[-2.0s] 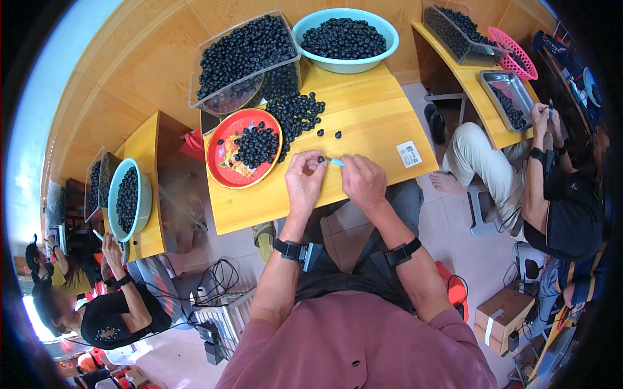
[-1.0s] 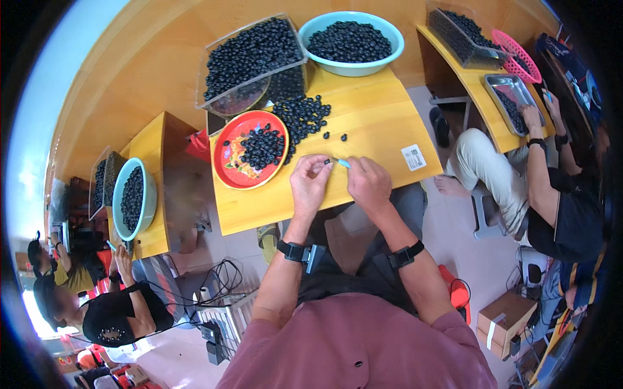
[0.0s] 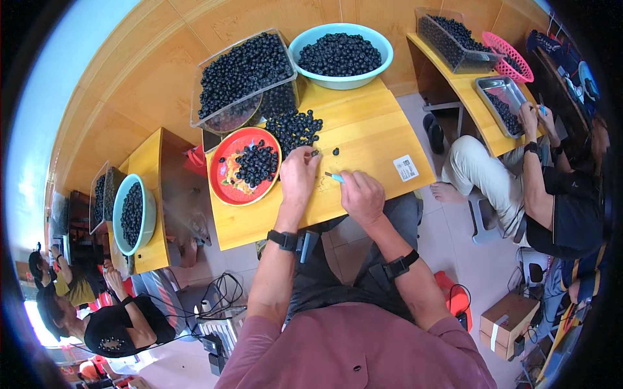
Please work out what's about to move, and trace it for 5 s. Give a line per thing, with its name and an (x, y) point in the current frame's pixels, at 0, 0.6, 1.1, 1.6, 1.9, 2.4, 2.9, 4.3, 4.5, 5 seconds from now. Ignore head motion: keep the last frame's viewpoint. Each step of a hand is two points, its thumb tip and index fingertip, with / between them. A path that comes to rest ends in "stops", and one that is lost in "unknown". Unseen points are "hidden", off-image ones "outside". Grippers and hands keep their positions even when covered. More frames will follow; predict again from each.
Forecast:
small black bead: (314, 153) (320, 176) (324, 176) (324, 177) (323, 176) (321, 177) (321, 175) (309, 176) hidden hidden
left hand: (318, 157)/(310, 152) (323, 178)/(320, 168) (325, 180)/(321, 168) (326, 181)/(319, 172) (327, 179)/(319, 170) (325, 179)/(319, 173) (324, 179)/(320, 171) (310, 178)/(306, 172) (266, 163)/(262, 155) (337, 156)/(327, 147)

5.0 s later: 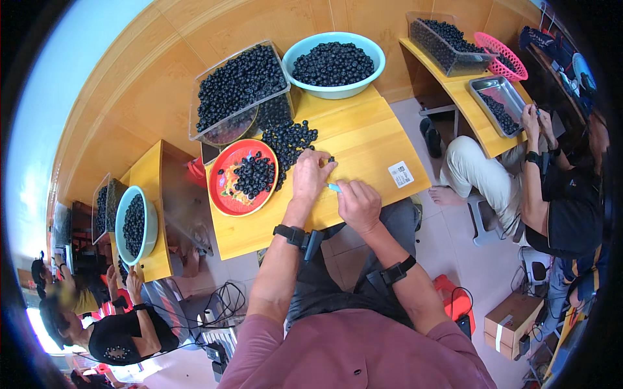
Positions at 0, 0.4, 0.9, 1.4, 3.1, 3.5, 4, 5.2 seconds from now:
small black bead: (331, 159) (317, 175) (317, 184) (322, 184) (320, 184) (312, 183) hidden hidden
bunch of black beads: (289, 140) (289, 140) (289, 140) (289, 140) (289, 140) (289, 140) (294, 138) (306, 159)
left hand: (334, 165)/(324, 156) (319, 179)/(314, 170) (320, 186)/(319, 177) (324, 187)/(321, 175) (325, 186)/(321, 179) (317, 184)/(311, 181) (300, 151)/(294, 133) (328, 131)/(318, 116)

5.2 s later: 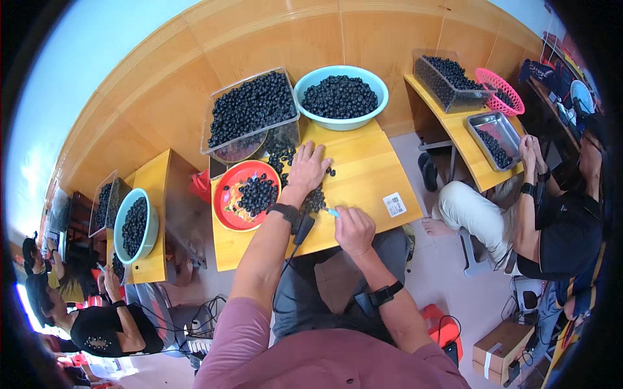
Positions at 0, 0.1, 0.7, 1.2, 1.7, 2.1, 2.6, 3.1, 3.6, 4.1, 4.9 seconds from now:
small knife with light blue handle: (333, 213) (330, 214) (334, 211) (337, 207) (337, 203) (339, 203) (345, 200) (347, 197) (338, 202) (330, 210) (337, 211)
bunch of black beads: (307, 185) (305, 185) (315, 196) (307, 194) stops
small black bead: hidden hidden hidden hidden hidden hidden hidden hidden (294, 217) (284, 224) (287, 230)
left hand: (330, 160)/(321, 145) (326, 161)/(317, 149) (325, 189)/(325, 179) (279, 232)/(273, 234) (284, 222)/(277, 218) (289, 220)/(283, 216) (298, 219)/(291, 216) (303, 212)/(294, 208) (298, 221)/(289, 217) (291, 225)/(281, 223) (293, 231)/(289, 224)
right hand: (339, 214)/(339, 209) (337, 216)/(337, 208) (340, 214)/(340, 209) (340, 211)/(342, 205) (341, 208)/(342, 203) (343, 208)/(344, 202) (348, 202)/(349, 199) (349, 199)/(351, 197) (340, 206)/(343, 204) (336, 212)/(337, 209) (340, 213)/(341, 210)

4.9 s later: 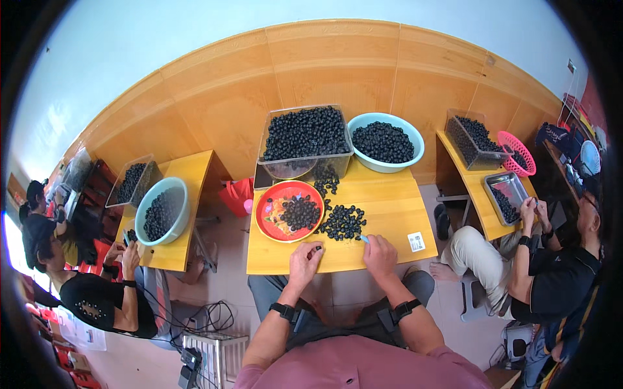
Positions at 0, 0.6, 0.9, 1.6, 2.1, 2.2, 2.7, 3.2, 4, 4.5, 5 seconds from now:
small knife with light blue handle: (364, 239) (364, 236) (364, 237) (357, 242) stops
small black bead: (317, 248) (344, 234) (341, 238) (344, 238) stops
left hand: (322, 250)/(319, 243) (344, 240)/(343, 234) (342, 241)/(341, 235) (345, 242)/(344, 237) stops

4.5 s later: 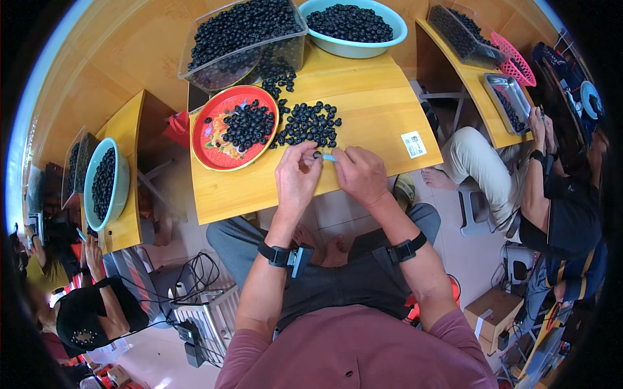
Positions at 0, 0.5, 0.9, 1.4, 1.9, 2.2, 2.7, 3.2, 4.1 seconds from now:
small black bead: hidden hidden hidden hidden (293, 155) (302, 153) (314, 154) stops
left hand: (318, 160)/(314, 145) (319, 160)/(311, 146) (311, 154)/(310, 147) (289, 152)/(289, 141) (297, 159)/(290, 150) (307, 160)/(301, 153) (317, 158)/(311, 147) stops

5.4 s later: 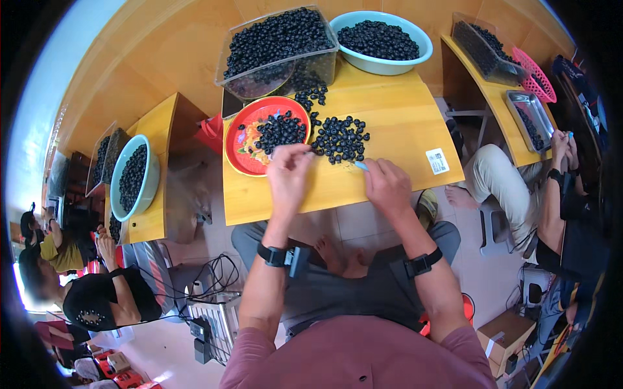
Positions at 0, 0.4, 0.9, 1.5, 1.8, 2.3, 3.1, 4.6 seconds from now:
small black bead: hidden hidden hidden (331, 161) (338, 163) (344, 166) stops
left hand: (314, 158)/(310, 152) (292, 147)/(290, 137) (330, 163)/(324, 155) (333, 164)/(329, 156) (341, 168)/(337, 161) stops

